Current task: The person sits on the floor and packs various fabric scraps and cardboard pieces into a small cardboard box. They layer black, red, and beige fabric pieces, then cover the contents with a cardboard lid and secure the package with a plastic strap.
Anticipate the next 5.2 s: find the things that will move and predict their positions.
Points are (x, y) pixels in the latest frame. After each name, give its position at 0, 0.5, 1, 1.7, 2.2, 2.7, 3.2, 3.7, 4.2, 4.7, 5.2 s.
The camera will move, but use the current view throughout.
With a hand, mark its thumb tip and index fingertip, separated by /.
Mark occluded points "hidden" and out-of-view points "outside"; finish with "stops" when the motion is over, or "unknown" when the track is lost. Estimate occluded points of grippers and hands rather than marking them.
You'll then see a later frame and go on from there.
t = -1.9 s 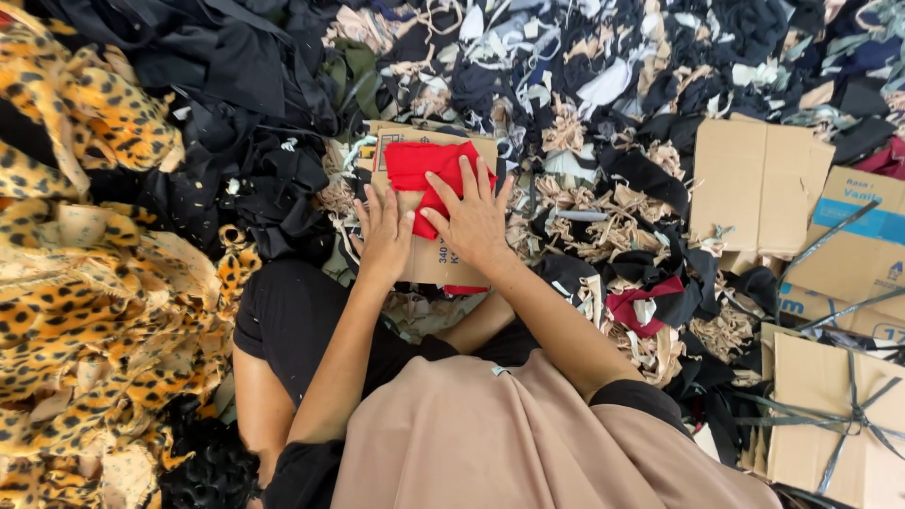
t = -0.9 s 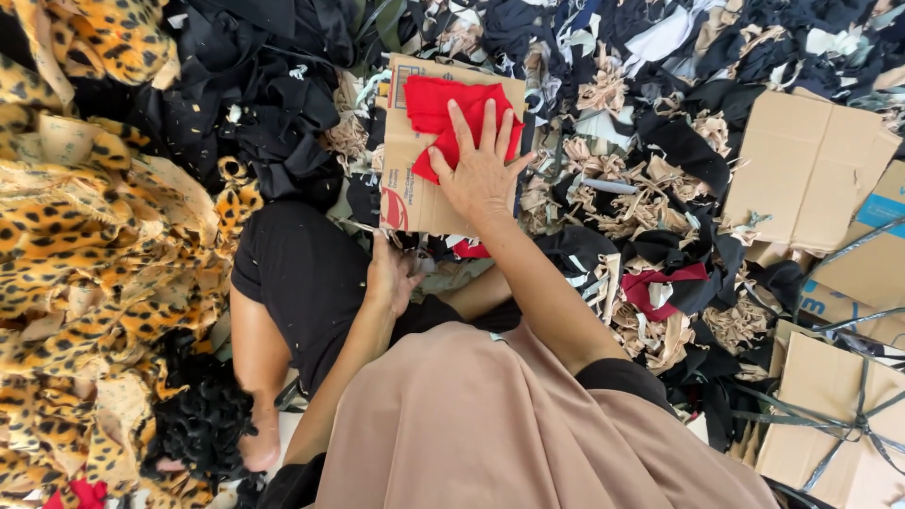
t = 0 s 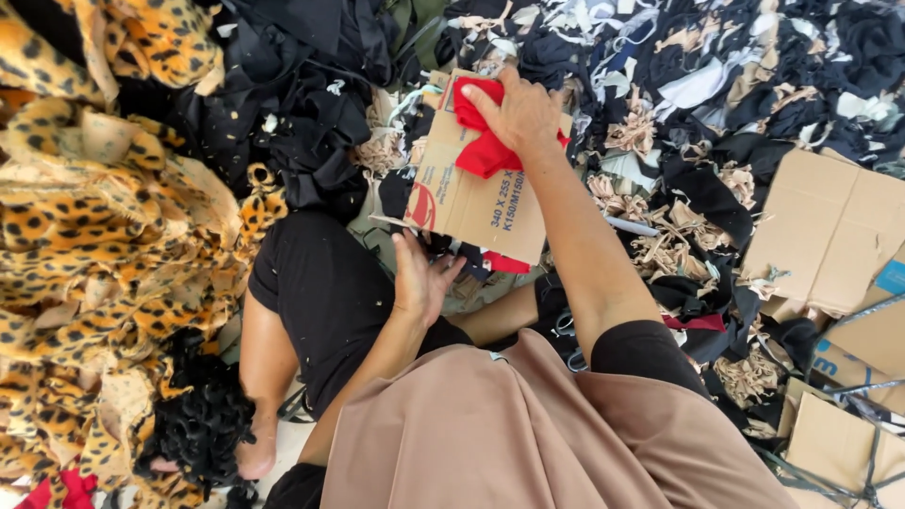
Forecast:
cardboard stack layered with red and dark fabric: (485, 173) (478, 176) (488, 179) (511, 171) (506, 193) stops
triangular black fabric piece: (704, 341) (704, 341) (704, 341) (704, 341) (706, 336) (653, 330) (608, 269) (507, 204) (483, 219) (491, 210) (492, 221)
maroon fabric piece: (690, 324) (690, 324) (690, 324) (690, 324) (683, 333) (685, 313) (651, 231) (455, 167) (467, 179) (476, 167) (487, 180)
left hand: (393, 237)/(410, 218) (387, 232)/(411, 217) (448, 253)/(411, 216) (479, 251)/(462, 201) (615, 324)/(627, 289) (656, 321)/(662, 309) (592, 229)/(597, 224) (414, 190)/(419, 185) (443, 205)/(441, 174) (461, 214)/(453, 176) (442, 228)/(434, 186)
right hand: (467, 88)/(500, 81) (454, 101)/(488, 101) (459, 110)/(488, 80) (496, 187)/(526, 143) (692, 350)/(727, 351) (647, 341)/(651, 335) (677, 329)/(680, 316) (635, 220)/(619, 229) (515, 241)/(521, 200) (488, 259)/(485, 246) (432, 325)/(449, 320)

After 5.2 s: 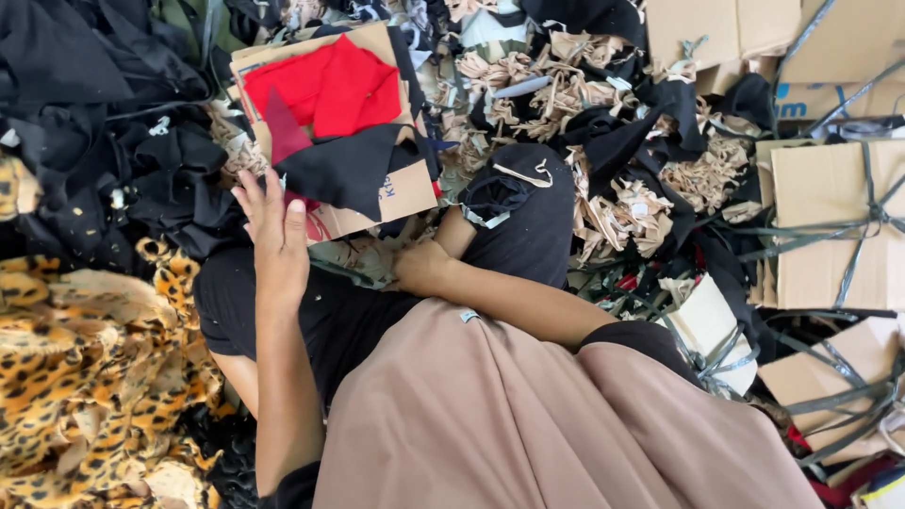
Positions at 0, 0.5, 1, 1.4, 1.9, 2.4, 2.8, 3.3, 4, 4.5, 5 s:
cardboard stack layered with red and dark fabric: (335, 130) (331, 123) (341, 127) (353, 158) (340, 161) (308, 101) (297, 89) (300, 91) (303, 92) (311, 90) (288, 85)
triangular black fabric piece: (346, 167) (349, 150) (339, 177) (388, 178) (353, 196) (314, 127) (302, 120) (272, 81) stops
maroon fabric piece: (286, 130) (286, 130) (286, 130) (307, 182) (281, 177) (229, 101) stops
left hand: (297, 203)/(267, 167) (310, 188)/(279, 153) (412, 161)/(392, 112) (379, 182)/(338, 146) (330, 207)/(289, 183) (269, 215)/(284, 206) (267, 180)/(280, 188) (276, 172)/(283, 166) (287, 223)/(312, 224) (260, 186)/(280, 198) (217, 165)/(193, 167)
right hand: (387, 289)/(404, 274) (353, 203)/(315, 156) (402, 172)/(392, 124) (428, 175)/(460, 119) (377, 230)/(347, 222) (382, 190)/(316, 148) (349, 195)/(311, 148) (236, 36)/outside (247, 23)/outside (424, 83)/(423, 81) (418, 161)/(413, 143)

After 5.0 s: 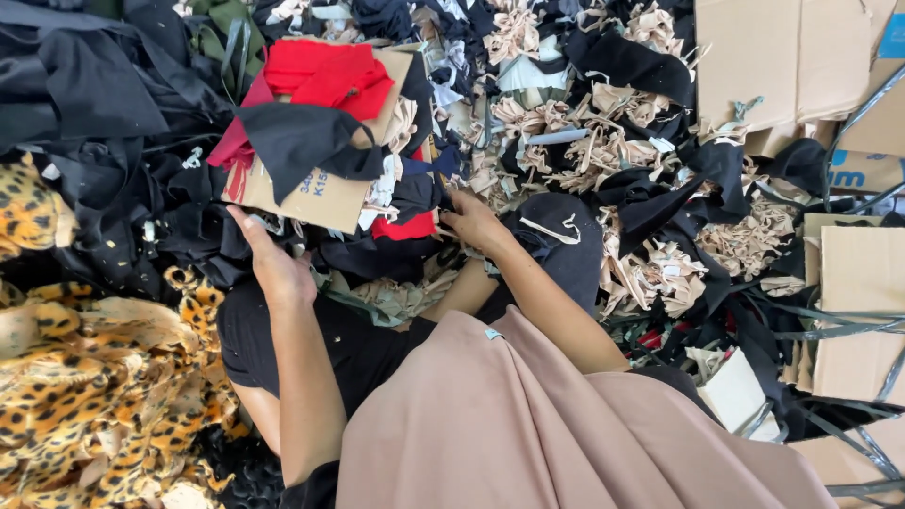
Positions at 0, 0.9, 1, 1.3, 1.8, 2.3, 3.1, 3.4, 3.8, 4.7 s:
cardboard stack layered with red and dark fabric: (318, 134) (336, 180) (336, 179) (344, 184) (341, 186) (311, 208) (335, 218) (308, 175) (360, 120) (351, 116)
triangular black fabric piece: (300, 141) (331, 206) (333, 207) (355, 217) (359, 222) (334, 246) (351, 260) (342, 233) (379, 160) (342, 145)
maroon fabric piece: (240, 130) (263, 175) (263, 185) (275, 188) hidden hidden hidden hidden (285, 141) (279, 129)
left hand: (243, 214)/(220, 211) (300, 212)/(248, 194) (305, 213)/(255, 195) (334, 220)/(277, 192) (340, 224)/(279, 199) (312, 247)/(281, 226) (341, 263)/(303, 234) (313, 237)/(278, 205) (354, 161)/(271, 127) (307, 161)/(264, 133)
right hand: (442, 210)/(438, 188) (377, 205)/(380, 145) (382, 207)/(384, 149) (407, 212)/(438, 157) (401, 229)/(434, 166) (371, 244)/(381, 202) (392, 255)/(414, 207) (383, 230)/(395, 167) (412, 156)/(439, 129) (309, 115)/(294, 81)

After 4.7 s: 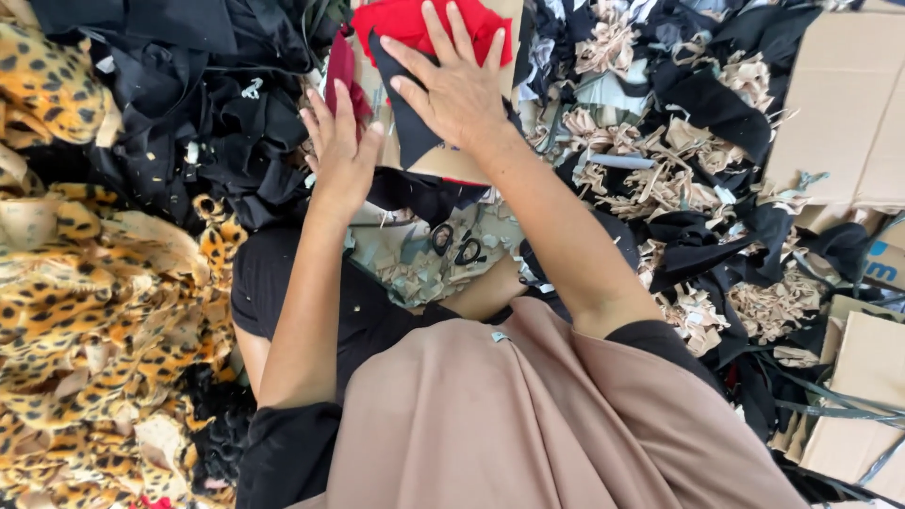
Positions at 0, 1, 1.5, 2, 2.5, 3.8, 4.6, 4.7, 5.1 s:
cardboard stack layered with red and dark fabric: (431, 85) (431, 88) (416, 98) stops
triangular black fabric piece: (417, 113) (439, 102) (394, 114) (382, 137) (366, 111) stops
maroon fabric piece: (344, 78) (312, 108) (312, 108) (312, 108) (312, 108) (409, 137) (410, 132) (425, 159) (425, 159)
left hand: (378, 121)/(339, 79) (283, 230)/(287, 209) (312, 192)/(311, 165) (290, 216)/(308, 196) (274, 209)/(296, 187) (313, 183)/(313, 142) (350, 199)/(333, 171) (351, 204)/(328, 180) (550, 227)/(542, 187)
right hand: (395, 74)/(386, 34) (382, 253)/(354, 217) (393, 116)/(407, 58) (348, 105)/(363, 46) (284, 213)/(280, 209) (428, 73)/(432, 56) (394, 117)/(396, 65) (446, 119)/(462, 63) (626, 216)/(674, 161)

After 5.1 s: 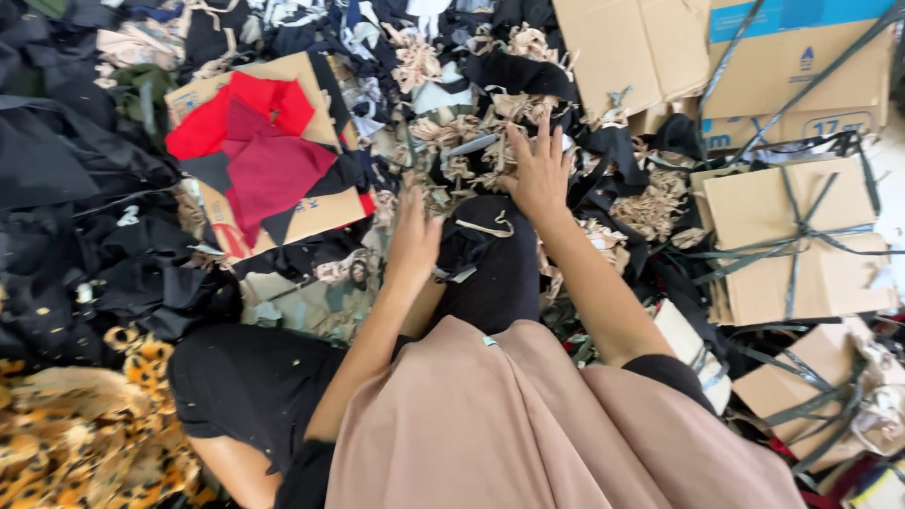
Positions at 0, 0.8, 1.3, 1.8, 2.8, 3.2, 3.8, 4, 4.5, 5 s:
large bunch of beige fabric scraps: (512, 148) (583, 75) (226, 125) (228, 161) (250, 161) (241, 154) (247, 150) (248, 162) (248, 162) (231, 176)
small bunch of beige fabric scraps: (414, 61) (414, 61) (414, 61) (414, 61) (414, 61) (414, 61) (414, 61) (414, 61) (408, 56) (236, 147)
left hand: (435, 221)/(416, 192) (508, 139)/(480, 81) (152, 184)/(150, 148) (247, 204)/(211, 171) (280, 196)/(233, 155) (306, 184)/(273, 139) (276, 203)/(238, 162) (238, 228)/(198, 194) (220, 232)/(175, 201) (231, 217)/(180, 182)
right hand: (499, 186)/(507, 126) (582, 82)/(582, 46) (207, 115)/(187, 74) (256, 149)/(228, 132) (509, 138)/(505, 122) (536, 92)/(540, 76) (456, 135)/(447, 119) (436, 124)/(425, 118) (406, 75)/(407, 45) (261, 166)/(235, 124)

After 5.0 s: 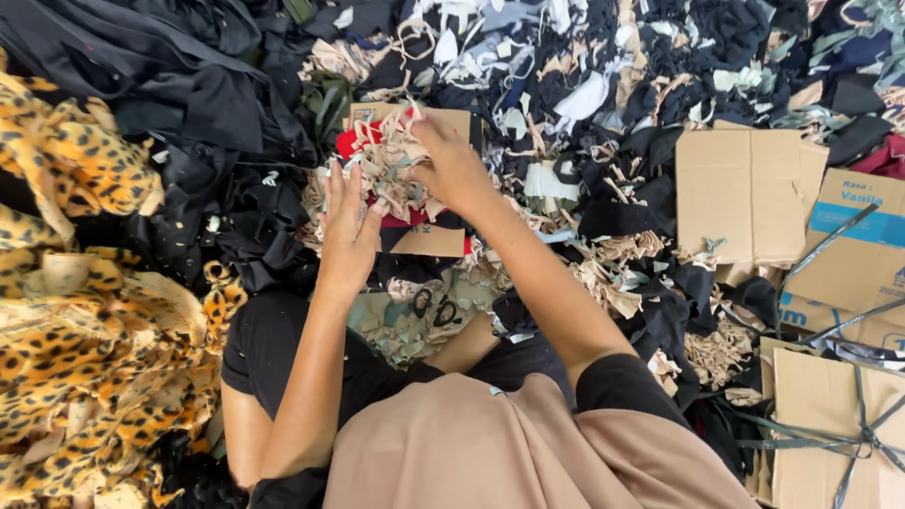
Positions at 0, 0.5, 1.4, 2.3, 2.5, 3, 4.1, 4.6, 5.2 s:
large bunch of beige fabric scraps: (385, 173) (392, 179) (394, 177) (407, 183) stops
small bunch of beige fabric scraps: (400, 153) (396, 193) (403, 178) hidden hidden hidden hidden hidden hidden
long black fabric strip: (658, 311) (658, 311) (658, 311) (639, 306) (627, 303) (611, 303) (566, 288) (580, 273) (548, 235)
left hand: (379, 204)/(355, 162) (390, 216)/(375, 181) (420, 187)/(406, 154) (605, 315)/(613, 274) (587, 327)/(604, 294) (555, 319)/(571, 301) (530, 290)/(541, 275) (509, 265)/(524, 250) (429, 228)/(443, 217)
right hand: (410, 174)/(407, 135) (400, 206)/(390, 187) (414, 190)/(413, 183) (619, 310)/(633, 306) (580, 326)/(583, 316) (675, 313)/(692, 311) (558, 304)/(567, 253) (696, 266)/(678, 252) (686, 156)/(713, 182)

